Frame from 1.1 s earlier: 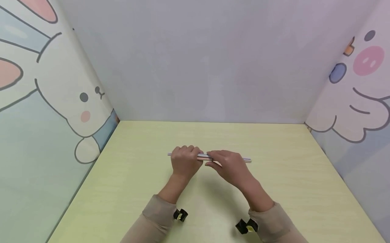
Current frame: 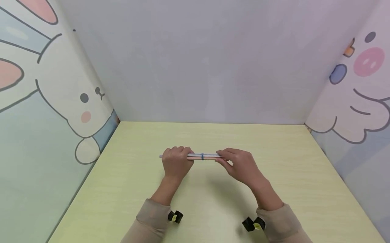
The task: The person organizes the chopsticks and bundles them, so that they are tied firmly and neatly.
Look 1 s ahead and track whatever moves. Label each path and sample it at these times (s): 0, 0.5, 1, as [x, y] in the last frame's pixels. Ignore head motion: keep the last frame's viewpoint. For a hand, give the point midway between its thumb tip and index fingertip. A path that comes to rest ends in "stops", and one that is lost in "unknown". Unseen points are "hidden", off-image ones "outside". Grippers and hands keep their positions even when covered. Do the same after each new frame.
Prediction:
left hand: [188, 152] [185, 153] [183, 162]
right hand: [216, 160] [224, 157] [231, 160]

